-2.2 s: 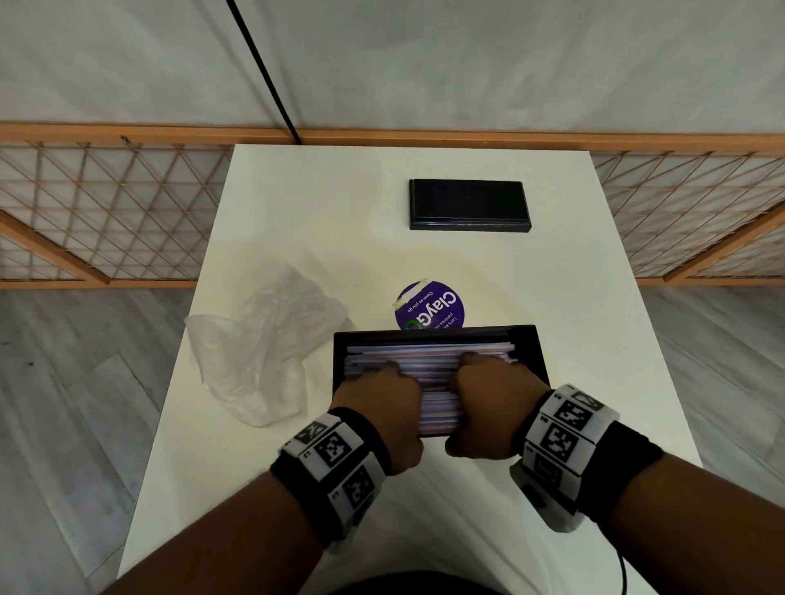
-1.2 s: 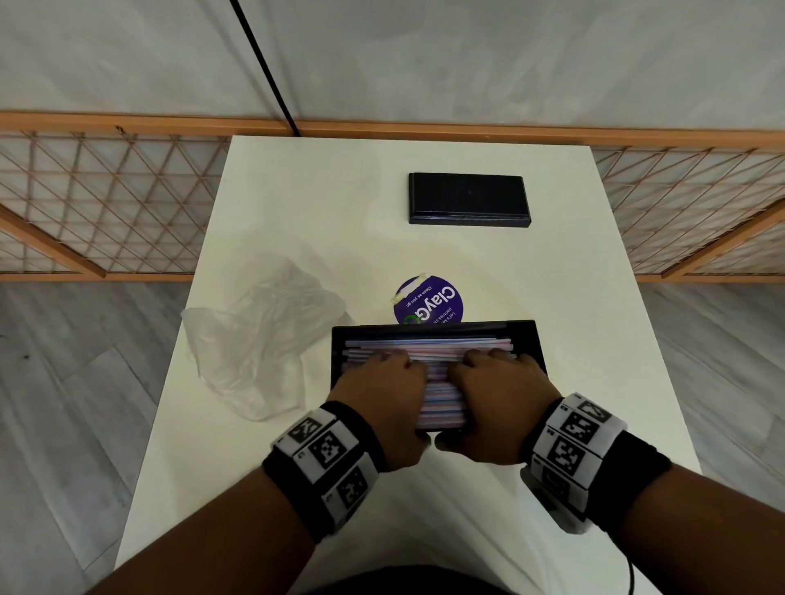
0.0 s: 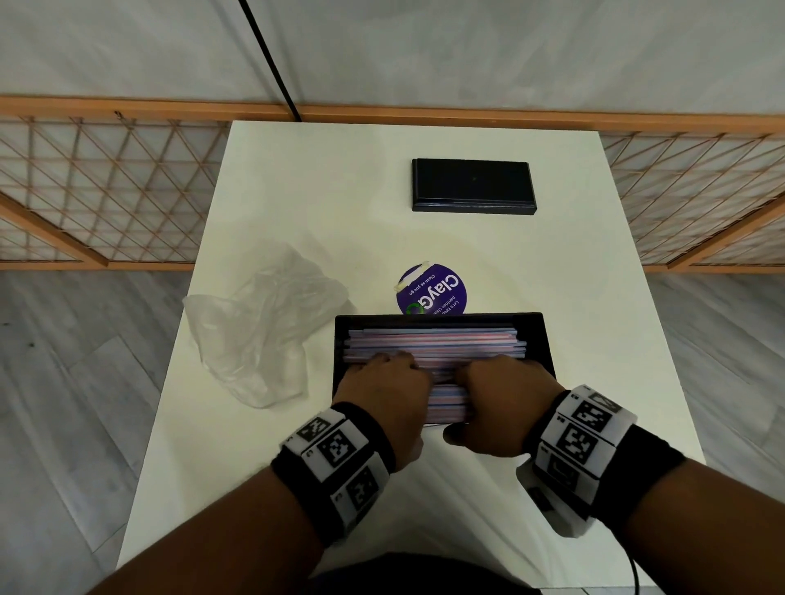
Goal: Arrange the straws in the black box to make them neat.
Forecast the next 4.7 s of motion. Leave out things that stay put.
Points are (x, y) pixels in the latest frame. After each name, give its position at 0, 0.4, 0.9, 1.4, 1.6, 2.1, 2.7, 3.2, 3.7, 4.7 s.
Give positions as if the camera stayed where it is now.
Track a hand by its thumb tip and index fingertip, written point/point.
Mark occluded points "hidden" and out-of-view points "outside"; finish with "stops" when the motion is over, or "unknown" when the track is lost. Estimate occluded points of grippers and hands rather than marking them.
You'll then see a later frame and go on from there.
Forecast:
left hand: (417, 420)/(422, 380) (426, 429)/(443, 391) (425, 438)/(429, 406) (417, 435)/(412, 395) (413, 435)/(411, 396) (425, 436)/(431, 385) (420, 437)/(433, 383) (429, 450)/(419, 384) (422, 455)/(421, 404) (438, 471)/(420, 394)
right hand: (445, 431)/(457, 402) (450, 430)/(452, 403) (452, 436)/(448, 401) (461, 431)/(473, 408) (457, 435)/(457, 400) (455, 430)/(446, 396) (466, 430)/(433, 388) (464, 440)/(466, 403) (446, 456)/(443, 408) (457, 456)/(464, 403)

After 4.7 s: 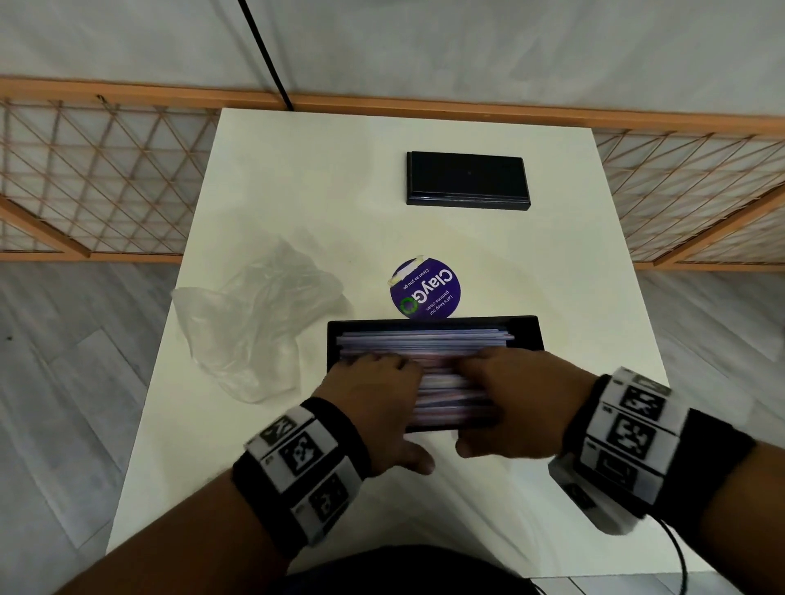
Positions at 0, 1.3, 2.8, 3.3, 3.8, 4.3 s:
left hand: (433, 465)/(415, 389) (419, 439)/(415, 397) (412, 421)/(400, 409) (409, 420)/(397, 408) (413, 421)/(410, 400) (409, 425)/(412, 405)
right hand: (453, 450)/(459, 398) (459, 430)/(452, 406) (460, 429)/(459, 413) (456, 428)/(453, 400) (466, 434)/(443, 399) (464, 426)/(458, 407)

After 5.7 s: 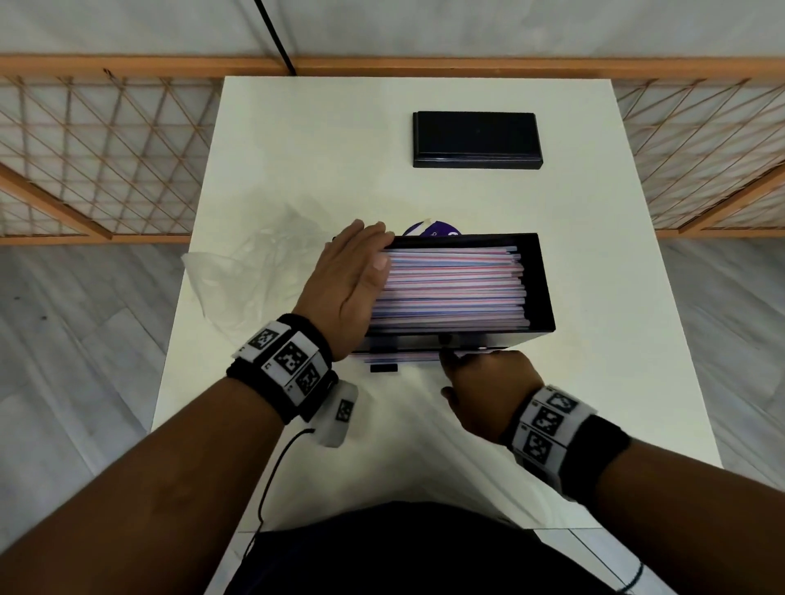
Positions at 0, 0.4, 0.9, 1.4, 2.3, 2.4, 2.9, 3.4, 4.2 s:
black open box: (446, 292) (446, 291) (441, 290) (440, 291) (439, 291) (439, 286) (428, 238) (441, 285) (440, 291)
bunch of pink and blue straws: (439, 288) (439, 288) (439, 288) (429, 288) (431, 287) (432, 280) (420, 223) (431, 278) (427, 281)
left hand: (376, 254)/(385, 235) (377, 257)/(389, 244) (302, 237)/(338, 220) (347, 256)/(355, 232) (328, 239)/(361, 246) (332, 227)/(361, 243) (289, 192)/(348, 218) (342, 241)/(366, 253) (395, 229)/(405, 262)
right hand: (446, 383)/(445, 354) (450, 369)/(447, 361) (494, 381)/(494, 385) (441, 325)/(456, 324) (526, 286)/(524, 304) (529, 283)/(528, 311) (544, 216)/(563, 250) (538, 299)/(528, 311) (455, 252)/(449, 253)

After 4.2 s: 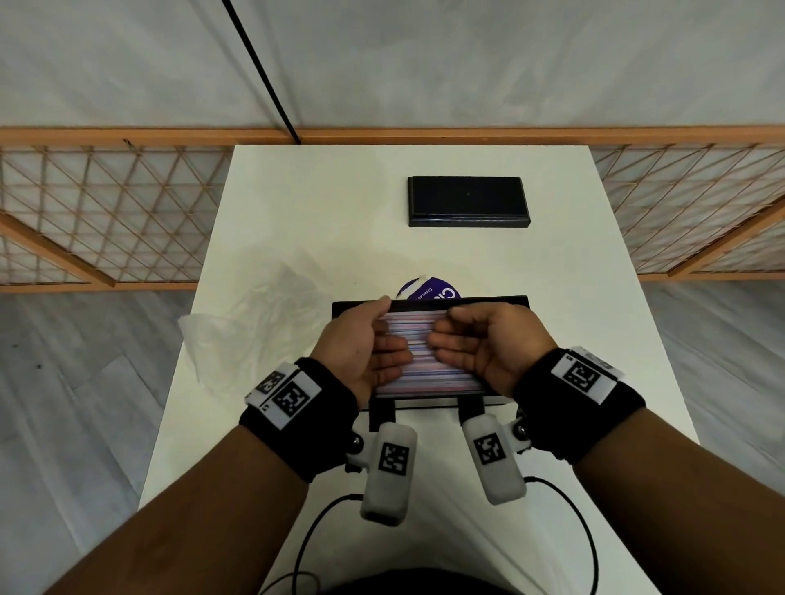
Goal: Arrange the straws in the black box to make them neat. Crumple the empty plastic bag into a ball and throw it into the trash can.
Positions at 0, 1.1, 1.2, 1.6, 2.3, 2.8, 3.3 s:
bunch of pink and blue straws: (423, 351) (421, 355) (420, 355) (417, 366) (417, 366) (417, 366) hidden
clear plastic bag: (256, 331) (256, 331) (256, 331) (280, 325) (388, 226) (497, 340) (637, 482)
left hand: (392, 296)/(401, 326) (265, 293)/(243, 295) (279, 326)/(236, 308) (280, 339)/(275, 364) (428, 300)/(439, 294) (445, 308)/(435, 278) (501, 380)/(458, 288)
right hand: (449, 317)/(444, 318) (457, 311)/(451, 314) (461, 305)/(459, 312) (495, 263)/(501, 265) (421, 304)/(403, 243) (435, 264)/(434, 267) (446, 321)/(436, 352)

